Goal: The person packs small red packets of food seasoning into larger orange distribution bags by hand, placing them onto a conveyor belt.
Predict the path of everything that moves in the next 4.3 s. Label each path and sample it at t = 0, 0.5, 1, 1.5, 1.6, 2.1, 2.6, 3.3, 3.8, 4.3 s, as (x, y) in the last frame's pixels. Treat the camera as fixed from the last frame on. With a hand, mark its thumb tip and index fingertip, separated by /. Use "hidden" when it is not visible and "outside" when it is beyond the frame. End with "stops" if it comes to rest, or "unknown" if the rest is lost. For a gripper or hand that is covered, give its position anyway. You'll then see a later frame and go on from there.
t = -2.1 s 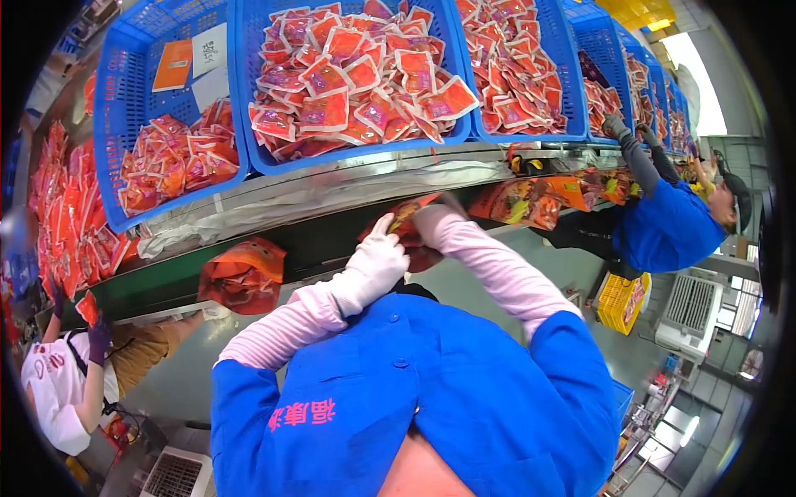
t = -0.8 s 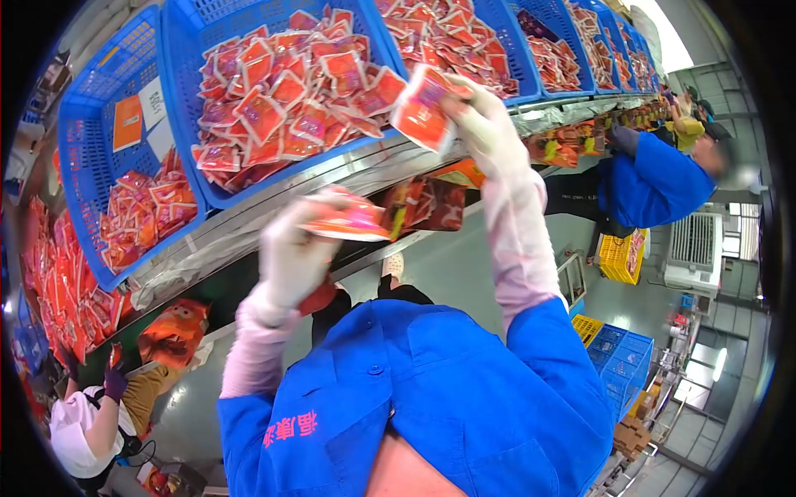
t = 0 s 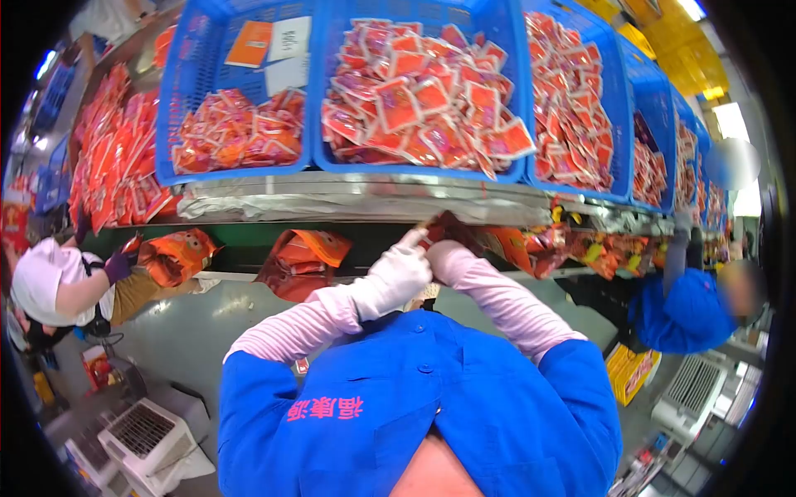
orange distribution bag: (448, 239) (362, 264) stops
orange distribution bag: (520, 248) (520, 248) (520, 248) (439, 256) (444, 247) (383, 235) (178, 240) stops
orange distribution bag: hidden hidden hidden (514, 247) (514, 247) (514, 247) (483, 246) (429, 245) (283, 249) (283, 249)
red white-edged seasoning packet: hidden hidden (437, 74) (442, 248) (427, 237) hidden hidden hidden hidden hidden
red white-edged seasoning packet: hidden hidden hidden hidden hidden hidden hidden hidden (442, 124) (556, 217)
left hand: (412, 274)/(411, 275) (275, 151)/(267, 147) (359, 183)/(366, 170) (420, 284)/(418, 267) (410, 277)/(409, 272) (374, 279)/(373, 279) (270, 137)/(272, 130) (410, 282)/(407, 272) (268, 134)/(260, 126) (437, 253)/(441, 252)
right hand: (433, 269)/(433, 267) (375, 120)/(372, 103) (436, 99)/(433, 95) (464, 258)/(456, 255) (426, 267)/(422, 264) (389, 270)/(390, 268) (359, 132)/(354, 107) (423, 268)/(422, 266) (452, 138)/(448, 131) (558, 232)/(558, 224)

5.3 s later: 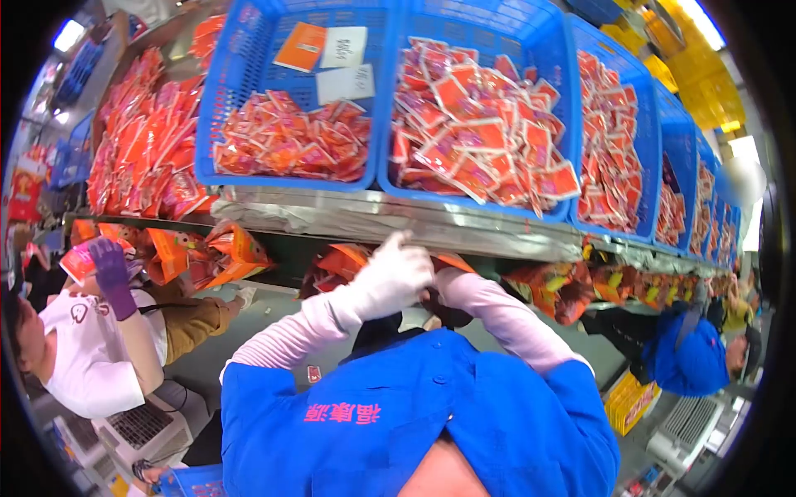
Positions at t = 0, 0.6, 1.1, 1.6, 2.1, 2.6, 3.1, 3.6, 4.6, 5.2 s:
orange distribution bag: (448, 288) (358, 298) stops
orange distribution bag: (550, 290) (550, 290) (519, 276) (477, 304) stops
orange distribution bag: hidden hidden (536, 283) (536, 283) (536, 283) (536, 283) (488, 291) (430, 263) (347, 268) (347, 268)
orange distribution bag: hidden hidden hidden hidden hidden hidden (618, 311) (618, 311) (521, 296) (462, 291)
red white-edged seasoning packet: hidden hidden hidden hidden (531, 182) (593, 264) (553, 265) (462, 286) hidden hidden
red white-edged seasoning packet: hidden hidden hidden hidden (563, 183) (625, 260) (583, 255) (575, 271) (557, 301) hidden
red-orange seasoning packet: hidden hidden hidden hidden (344, 116) (545, 288) hidden hidden hidden hidden
left hand: (414, 279)/(417, 274) (419, 189)/(431, 184) (478, 311)/(479, 306) (333, 149)/(325, 137) (348, 140)/(344, 133) (553, 275)/(541, 268) (513, 293)/(491, 267) (434, 306)/(435, 294) (502, 322)/(511, 308) (366, 170)/(362, 160)
right hand: (437, 287)/(434, 283) (565, 213)/(561, 196) (483, 299)/(482, 299) (448, 170)/(445, 145) (559, 192)/(554, 181) (621, 266)/(621, 247) (578, 258)/(576, 248) (475, 283)/(467, 280) (559, 309)/(559, 301) (466, 202)/(462, 190)

